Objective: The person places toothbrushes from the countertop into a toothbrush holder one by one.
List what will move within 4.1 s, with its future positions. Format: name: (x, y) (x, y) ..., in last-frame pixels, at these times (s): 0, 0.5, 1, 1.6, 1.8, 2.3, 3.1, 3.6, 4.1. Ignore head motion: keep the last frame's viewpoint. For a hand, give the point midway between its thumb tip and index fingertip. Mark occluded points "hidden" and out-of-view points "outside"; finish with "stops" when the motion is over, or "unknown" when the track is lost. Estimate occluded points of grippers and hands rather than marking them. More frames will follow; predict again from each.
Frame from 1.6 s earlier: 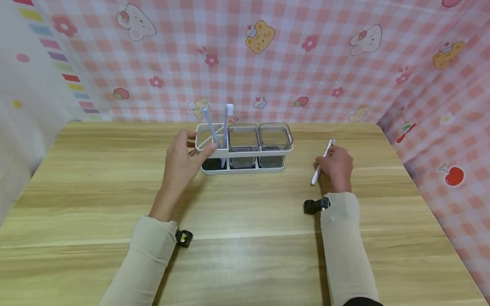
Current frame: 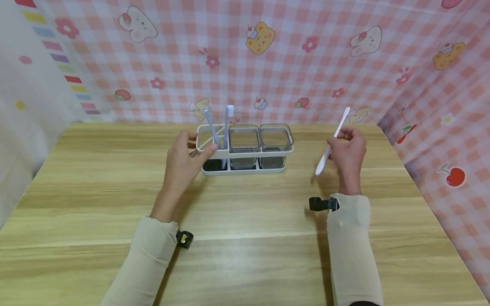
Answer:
white toothbrush: (333, 141) (331, 128) (330, 117) (321, 108) (316, 104) (301, 95) (270, 96) (251, 104) (239, 113)
right hand: (328, 136) (328, 123) (326, 116) (317, 106) (311, 101) (298, 95) (268, 97) (251, 105) (239, 112)

